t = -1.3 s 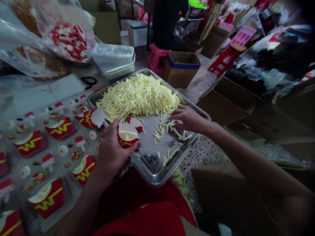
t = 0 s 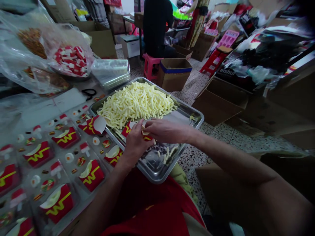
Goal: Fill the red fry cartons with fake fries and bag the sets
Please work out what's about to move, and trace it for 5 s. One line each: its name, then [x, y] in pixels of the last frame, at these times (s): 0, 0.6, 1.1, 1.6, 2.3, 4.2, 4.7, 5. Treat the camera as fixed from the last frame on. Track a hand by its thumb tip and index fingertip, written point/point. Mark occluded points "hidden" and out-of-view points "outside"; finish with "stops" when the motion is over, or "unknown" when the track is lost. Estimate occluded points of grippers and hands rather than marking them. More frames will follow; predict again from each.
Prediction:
red fry carton with yellow W: [147, 134] [139, 123] [130, 133] [126, 137] [140, 143] hidden hidden hidden
left hand: [151, 138]/[145, 120] [145, 126]/[133, 108] [138, 135]/[124, 117] [134, 140]/[119, 121] [142, 148]/[137, 127] unknown
right hand: [150, 134]/[147, 138] [145, 113]/[142, 111] [162, 131]/[161, 132] [161, 131]/[159, 131] [153, 139]/[154, 139] unknown

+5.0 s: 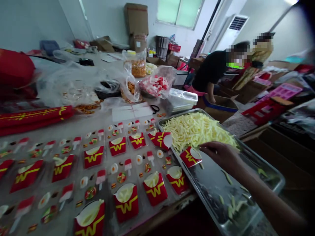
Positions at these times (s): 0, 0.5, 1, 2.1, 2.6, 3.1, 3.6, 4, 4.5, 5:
red fry carton with yellow W: [191, 157] [191, 157] [204, 163] [181, 163] [194, 174] [196, 177] [198, 182] [191, 183] [203, 187] [213, 193]
right hand: [200, 149]/[199, 150] [206, 150]/[204, 151] [217, 171]/[214, 172] [247, 161]/[247, 157] [224, 177]/[214, 174] [225, 182]/[214, 175] [218, 184]/[217, 183] [224, 186]/[217, 177] [215, 184]/[214, 186] [225, 193]/[219, 194]

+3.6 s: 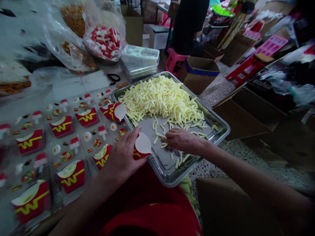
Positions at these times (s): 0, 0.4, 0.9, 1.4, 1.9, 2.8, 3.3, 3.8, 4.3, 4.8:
red fry carton with yellow W: [142, 147] [136, 149] [148, 150] [161, 153] [152, 151] [141, 144] [155, 121] [135, 123] [130, 129] [132, 133]
left hand: [145, 152]/[143, 126] [140, 156]/[136, 131] [146, 156]/[147, 131] [160, 155]/[162, 134] [157, 154]/[147, 131] [144, 147]/[136, 127] [163, 124]/[151, 102] [147, 126]/[127, 106] [142, 131]/[123, 111] [142, 137]/[125, 116]
right hand: [168, 145]/[168, 144] [171, 145]/[168, 139] [166, 145]/[167, 147] [165, 152]/[161, 153] [167, 136]/[163, 136] [156, 126]/[153, 125] [154, 117]/[149, 107] [174, 123]/[176, 124] [183, 129]/[182, 129] [175, 134]/[174, 136]

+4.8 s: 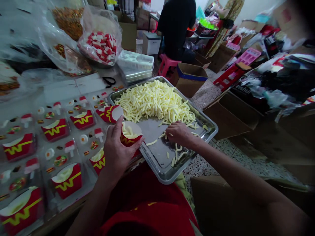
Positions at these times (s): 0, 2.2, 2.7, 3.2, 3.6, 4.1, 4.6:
red fry carton with yellow W: [109, 114] [109, 114] [109, 114] [109, 114] [112, 114] [130, 108] [95, 106]
red fry carton with yellow W: [117, 113] [117, 113] [117, 113] [117, 113] [117, 113] [132, 107] [123, 109]

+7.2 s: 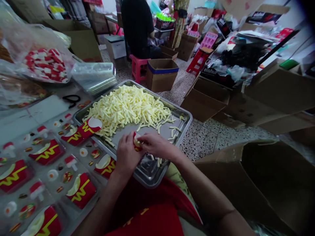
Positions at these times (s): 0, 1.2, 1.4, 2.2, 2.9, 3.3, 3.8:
red fry carton with yellow W: [137, 142] [124, 144] [146, 147] [118, 138] [99, 154] [104, 155] [113, 152]
left hand: [142, 145]/[136, 131] [135, 147]/[120, 129] [150, 153]/[142, 133] [129, 138]/[115, 123] [113, 154]/[89, 141] [117, 156]/[97, 139] [124, 155]/[104, 137]
right hand: [142, 145]/[139, 150] [163, 129]/[156, 128] [163, 131]/[159, 131] [119, 135]/[117, 140] [163, 148]/[164, 149] [135, 157]/[135, 157] [141, 130]/[142, 133]

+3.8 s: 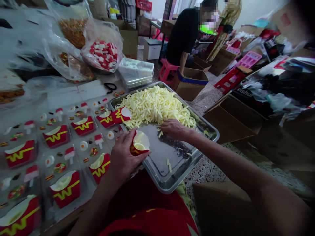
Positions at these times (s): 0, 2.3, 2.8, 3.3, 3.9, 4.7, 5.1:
red fry carton with yellow W: [140, 144] hidden outside hidden hidden hidden hidden
red fry carton with yellow W: [122, 115] [122, 115] [122, 115] [122, 115] [139, 132] [138, 142] [135, 142]

